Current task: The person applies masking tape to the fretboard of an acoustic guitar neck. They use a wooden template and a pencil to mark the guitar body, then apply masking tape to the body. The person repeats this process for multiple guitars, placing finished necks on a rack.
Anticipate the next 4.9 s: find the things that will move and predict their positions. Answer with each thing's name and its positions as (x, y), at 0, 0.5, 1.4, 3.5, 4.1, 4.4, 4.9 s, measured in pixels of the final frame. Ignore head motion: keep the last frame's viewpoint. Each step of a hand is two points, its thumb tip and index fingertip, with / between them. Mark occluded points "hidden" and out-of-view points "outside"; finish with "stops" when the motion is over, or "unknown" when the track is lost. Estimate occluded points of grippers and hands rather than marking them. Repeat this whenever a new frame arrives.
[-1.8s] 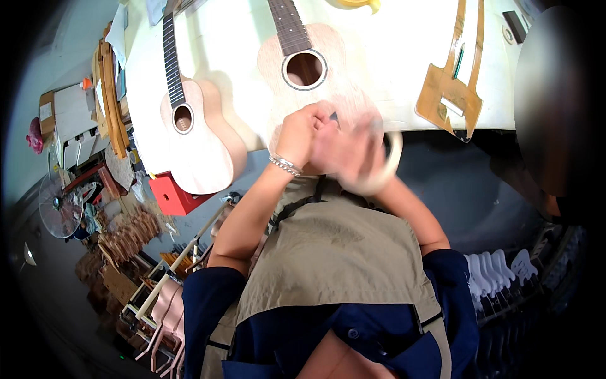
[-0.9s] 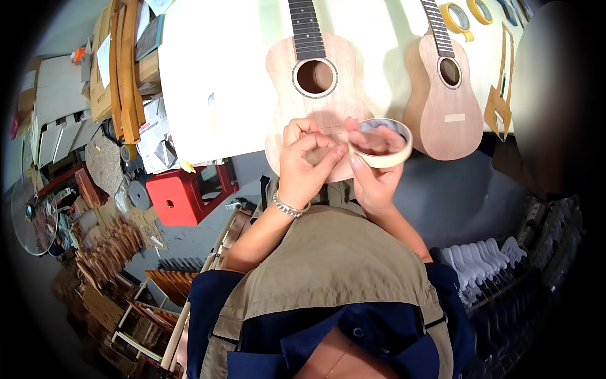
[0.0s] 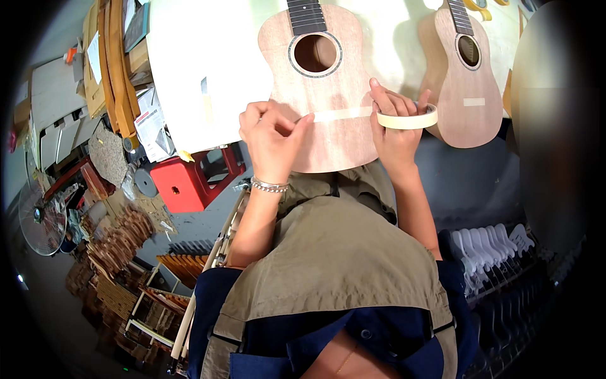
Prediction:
cream masking tape roll: (407, 116) (407, 114) (372, 213) (509, 39) stops
yellow masking tape roll: (476, 4) (476, 4) hidden (484, 34) (470, 84) (462, 85) (461, 83)
yellow-handled knife: (205, 97) (202, 96) (348, 137) (223, 46) stops
left hand: (304, 122)/(291, 123) (207, 102)/(193, 101) (339, 118)/(330, 119) (424, 84)/(401, 44) (230, 109)/(225, 113) (233, 106)/(208, 96) (247, 112)/(209, 91)
right hand: (377, 107)/(372, 81) (378, 105)/(370, 81) (333, 215)/(317, 218) (468, 46)/(475, 24) (438, 87)/(466, 55) (437, 80)/(473, 62) (435, 79)/(470, 62)

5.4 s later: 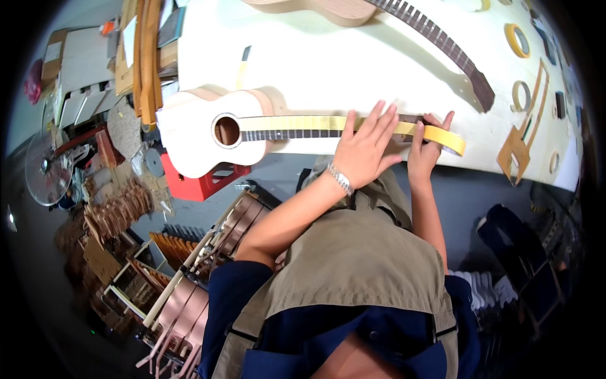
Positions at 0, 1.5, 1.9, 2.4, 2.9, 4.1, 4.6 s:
yellow masking tape roll: (442, 139) (439, 134) (413, 133) (457, 122) (455, 126) (443, 123) (433, 152)
yellow-handled knife: (243, 66) (366, 133) (356, 136) (356, 136) (356, 136) (373, 128) (371, 125)
left hand: (392, 154)/(391, 110) (360, 139)/(362, 126) (351, 145)/(342, 148) (249, 126)/(244, 121) (235, 123)/(211, 112) (373, 128)/(363, 117) (373, 123)/(363, 104)
right hand: (419, 125)/(451, 113) (407, 137)/(433, 113) (443, 149)/(442, 116) (434, 114)/(474, 99) (434, 116)/(467, 103) (417, 112)/(447, 95) (395, 142)/(399, 128)

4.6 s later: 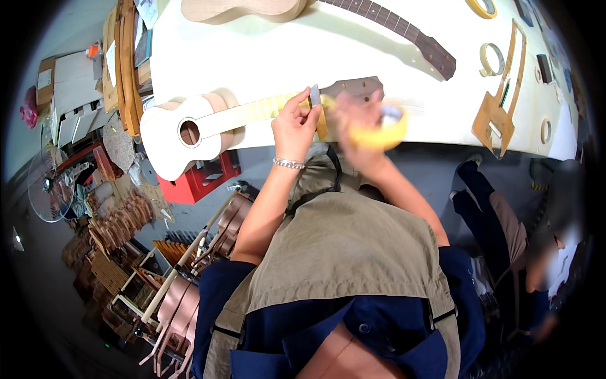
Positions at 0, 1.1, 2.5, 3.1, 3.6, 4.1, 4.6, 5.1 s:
yellow masking tape roll: (381, 127) (480, 88) (465, 83) (461, 83) (444, 97) (452, 69) (466, 81) (467, 86)
yellow-handled knife: (318, 110) (291, 50) (291, 50) (407, 45) (407, 43) (391, 43) (372, 44) (372, 44)
left hand: (319, 108)/(309, 91) outside (383, 81)/(391, 61) (403, 49)/(399, 31) (403, 47)/(403, 32) (409, 54)/(401, 47) outside outside
right hand: (338, 123)/(340, 108) (460, 74)/(496, 72) (446, 63)/(470, 68) (439, 62)/(462, 62) (405, 73)/(406, 58) (425, 61)/(455, 51) (443, 63)/(482, 58) (445, 66)/(488, 73)

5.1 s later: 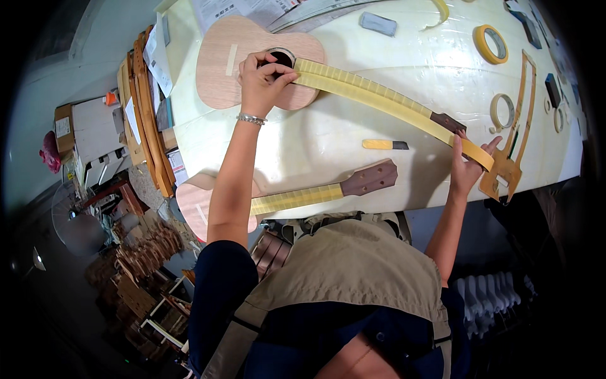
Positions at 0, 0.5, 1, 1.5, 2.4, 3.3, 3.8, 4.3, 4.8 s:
wooden ukulele: (277, 64) (277, 64) (277, 64) (277, 64) (283, 68) (168, 167) (210, 213) (322, 350) outside
wooden ukulele: (252, 207) (252, 207) (252, 207) (252, 207) (252, 207) (201, 368) (223, 293) (333, 353) outside
yellow masking tape roll: (475, 153) (470, 149) (467, 148) (465, 149) (449, 67) stops
yellow-handled knife: (384, 145) (384, 145) (384, 145) (423, 129) (384, 140) stops
left hand: (294, 78)/(289, 69) (315, 105)/(293, 64) (412, 162)/(426, 144) (418, 128)/(414, 107) (380, 109)/(390, 86) (81, 163)/(83, 140) (116, 206)/(127, 154) outside outside
right hand: (456, 137)/(497, 136) (455, 130)/(493, 139) (450, 128)/(484, 130) (448, 128)/(479, 125) (406, 122)/(417, 117) outside (138, 246)/(149, 217) (332, 338)/(374, 339) outside

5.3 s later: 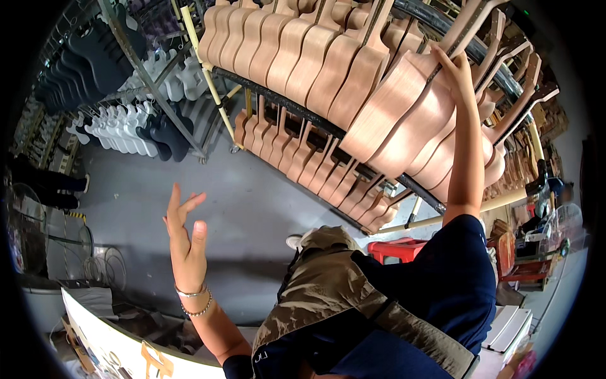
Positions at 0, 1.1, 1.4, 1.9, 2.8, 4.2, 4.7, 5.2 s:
wooden ukulele: (398, 99) (389, 88) (389, 88) hidden hidden hidden hidden hidden
wooden ukulele: (421, 118) (415, 105) (415, 105) hidden hidden hidden hidden hidden
wooden ukulele: (440, 142) (447, 123) (450, 144) (183, 378) outside stops
wooden ukulele: (450, 161) (464, 143) (472, 174) outside outside outside outside outside
wooden template: (156, 362) (156, 362) (156, 362) (156, 362) (156, 362) (160, 365) (161, 364) outside
green pencil: outside outside outside outside outside outside (155, 371) outside
left hand: (203, 220)/(178, 186) (249, 240)/(245, 224) (262, 259)/(256, 245) (245, 335)/(217, 344) outside (244, 377)/outside (244, 376)/outside (219, 358)/outside
right hand: (432, 47)/(432, 53) (476, 83)/(473, 85) (486, 90)/(489, 83) (172, 350)/(158, 330) outside (150, 360)/(150, 358) (158, 350)/(154, 358) outside

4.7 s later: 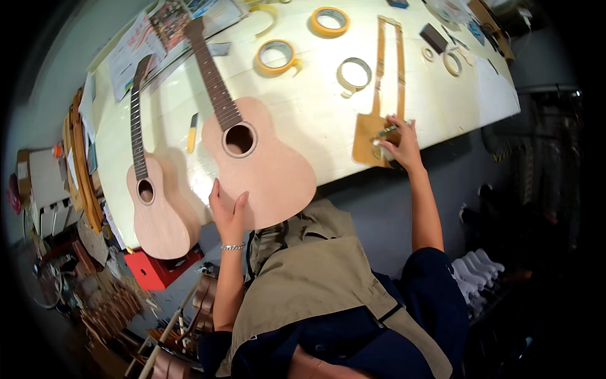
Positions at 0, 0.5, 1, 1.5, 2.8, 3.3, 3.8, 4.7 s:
wooden ukulele: (149, 192) (149, 192) (149, 192) (149, 192) (160, 175) (168, 179) (167, 180) (162, 180)
wooden template: (379, 131) (269, 167) (254, 167) (260, 170) (166, 185) (174, 204) (182, 202) (306, 160)
green pencil: (388, 130) (270, 167) (241, 174) (235, 204) (145, 200) (132, 240) (128, 240) (317, 187)
left hand: (244, 195)/(215, 181) (281, 225)/(232, 199) (282, 222)/(250, 194) (282, 221)/(250, 194) (195, 250)/(156, 224) (198, 249)/(170, 223) (197, 250)/(170, 223) (173, 250)/(145, 226)
right hand: (385, 138)/(392, 120) (286, 177)/(289, 155) (273, 168)/(258, 154) (271, 183)/(265, 181) (185, 182)/(178, 169) (185, 226)/(176, 212) (179, 217)/(179, 216) (362, 155)/(378, 174)

